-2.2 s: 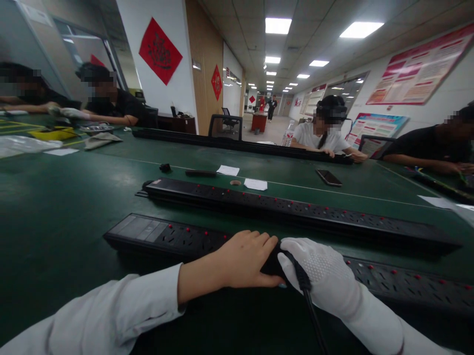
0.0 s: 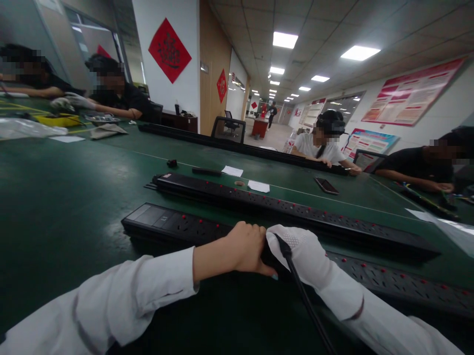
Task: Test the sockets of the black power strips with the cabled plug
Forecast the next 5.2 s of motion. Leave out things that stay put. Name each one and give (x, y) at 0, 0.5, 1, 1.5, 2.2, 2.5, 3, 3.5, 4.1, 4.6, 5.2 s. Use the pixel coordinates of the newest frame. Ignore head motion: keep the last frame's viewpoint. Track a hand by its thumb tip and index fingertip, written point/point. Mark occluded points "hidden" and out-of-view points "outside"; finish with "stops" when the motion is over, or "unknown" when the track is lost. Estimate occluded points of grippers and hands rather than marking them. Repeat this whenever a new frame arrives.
black plug with cable: (284, 247) (280, 254) (278, 254) stops
long black power strip: (311, 260) (312, 261) (307, 258) (300, 259) stops
right hand: (272, 236)/(271, 237) (270, 240)/(269, 235) (270, 245)/(269, 239) (270, 245)/(270, 243) stops

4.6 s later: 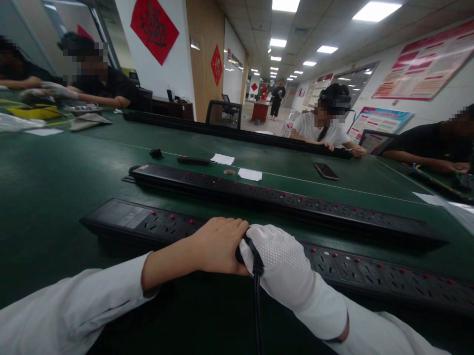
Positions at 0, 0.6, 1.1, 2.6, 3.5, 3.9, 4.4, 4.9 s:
black plug with cable: (253, 254) (254, 255) (254, 255) (254, 255) (254, 254) (254, 255) (257, 254) (268, 259)
left hand: (250, 268)/(244, 238) (252, 270)/(245, 238) (252, 270)/(245, 239) (253, 270)/(245, 238) (254, 270)/(246, 237) (253, 271)/(245, 237) (253, 271)/(245, 237) (262, 278)/(257, 237)
right hand: (248, 241)/(250, 241) (248, 241)/(251, 241) (248, 241)/(250, 242) (247, 241)/(249, 239) (247, 242)/(250, 241) (248, 241)/(251, 242) (249, 244)/(251, 241) (260, 250)/(264, 246)

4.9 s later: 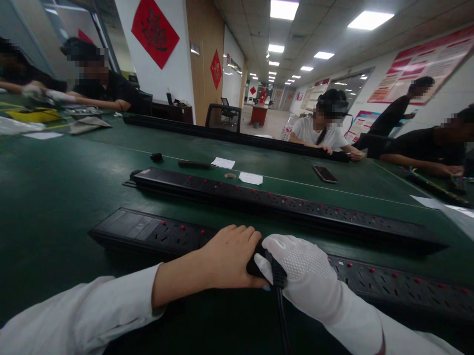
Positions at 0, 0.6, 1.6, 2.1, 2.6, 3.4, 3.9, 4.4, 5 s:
black plug with cable: (273, 265) (296, 269) (301, 267) (300, 261) (331, 245) (271, 252) (285, 243) (280, 242) (274, 242)
long black power strip: (293, 265) (311, 274) (311, 276) (309, 268) (304, 264) (301, 263) (303, 266) stops
left hand: (266, 284)/(260, 243) (274, 289)/(273, 240) (272, 288)/(273, 239) (269, 279)/(253, 241) stops
right hand: (264, 256)/(268, 252) (286, 264)/(287, 249) (288, 256)/(289, 244) (286, 251)/(288, 240) (305, 238)/(295, 223) (262, 241)/(262, 231) (272, 235)/(265, 233) unknown

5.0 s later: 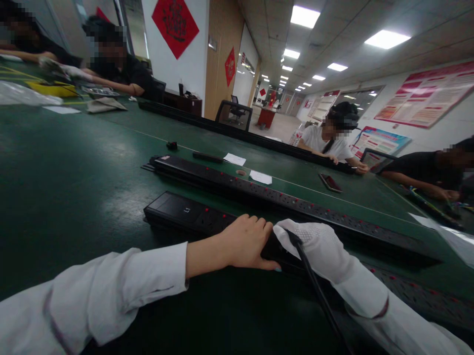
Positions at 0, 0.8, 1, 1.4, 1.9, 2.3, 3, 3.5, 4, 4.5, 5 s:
black plug with cable: (291, 238) (286, 249) stops
right hand: (282, 233)/(279, 229) (279, 252)/(284, 229) (279, 254)/(285, 230) (280, 256)/(285, 232) (278, 264)/(286, 232) (277, 263)/(286, 233) (279, 260)/(285, 232) (279, 259)/(285, 232) (281, 258)/(285, 232) (283, 256)/(285, 231) (285, 257)/(285, 232)

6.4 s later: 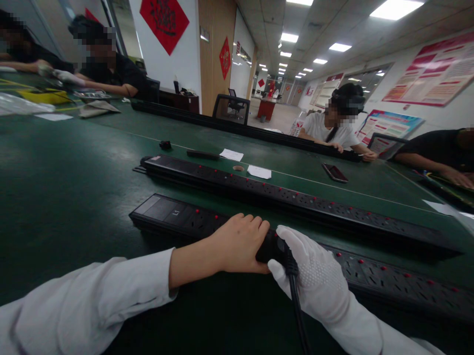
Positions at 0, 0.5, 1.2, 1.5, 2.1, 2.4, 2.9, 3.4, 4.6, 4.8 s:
right hand: (275, 262)/(281, 231) (277, 259)/(281, 231) (279, 257)/(282, 230) (276, 261)/(282, 231) (281, 255)/(282, 230) (274, 260)/(281, 230) (276, 256)/(281, 231) (275, 262)/(281, 231) (275, 261)/(281, 231) (277, 256)/(281, 230)

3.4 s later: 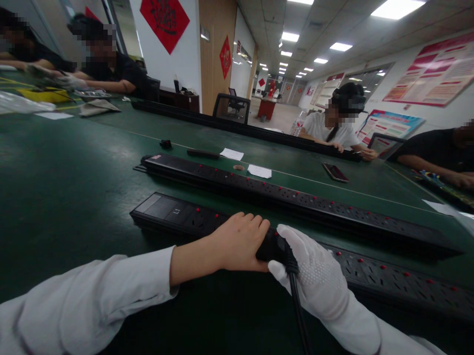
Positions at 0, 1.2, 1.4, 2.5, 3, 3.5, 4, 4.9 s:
black plug with cable: (285, 250) (285, 250) (285, 250) (285, 249) (286, 250) (291, 246) (330, 220) (267, 234)
left hand: (278, 268)/(265, 233) (278, 267)/(265, 233) (278, 266)/(265, 233) (278, 266)/(264, 233) (279, 266)/(265, 233) (280, 268)/(264, 232) (281, 271)/(264, 231) (261, 265)/(246, 222)
right hand: (275, 260)/(281, 230) (275, 260)/(282, 229) (277, 255)/(281, 229) (275, 260)/(282, 229) (280, 251)/(283, 229) (282, 245)/(283, 225) (331, 223)/(325, 201) (258, 236)/(265, 216)

